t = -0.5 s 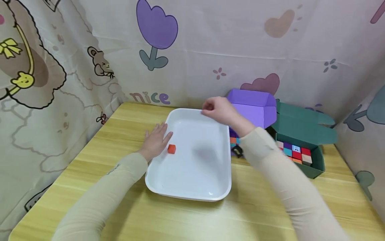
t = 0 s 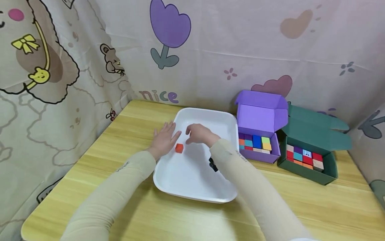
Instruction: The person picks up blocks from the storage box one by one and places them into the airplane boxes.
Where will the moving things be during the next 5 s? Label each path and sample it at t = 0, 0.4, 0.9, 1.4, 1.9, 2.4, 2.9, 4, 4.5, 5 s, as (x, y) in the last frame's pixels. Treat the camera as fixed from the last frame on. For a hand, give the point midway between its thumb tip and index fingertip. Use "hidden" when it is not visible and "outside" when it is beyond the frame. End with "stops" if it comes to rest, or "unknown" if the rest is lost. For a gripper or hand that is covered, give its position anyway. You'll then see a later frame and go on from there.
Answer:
orange cube block: (179, 148) (178, 147) (181, 145) (192, 137) (220, 136) (245, 136) (272, 136) (323, 165) (321, 165) hidden
right hand: (182, 138) (175, 149) (177, 149) (187, 140) (216, 138) (241, 139) (269, 139) (325, 169) (328, 170) unknown

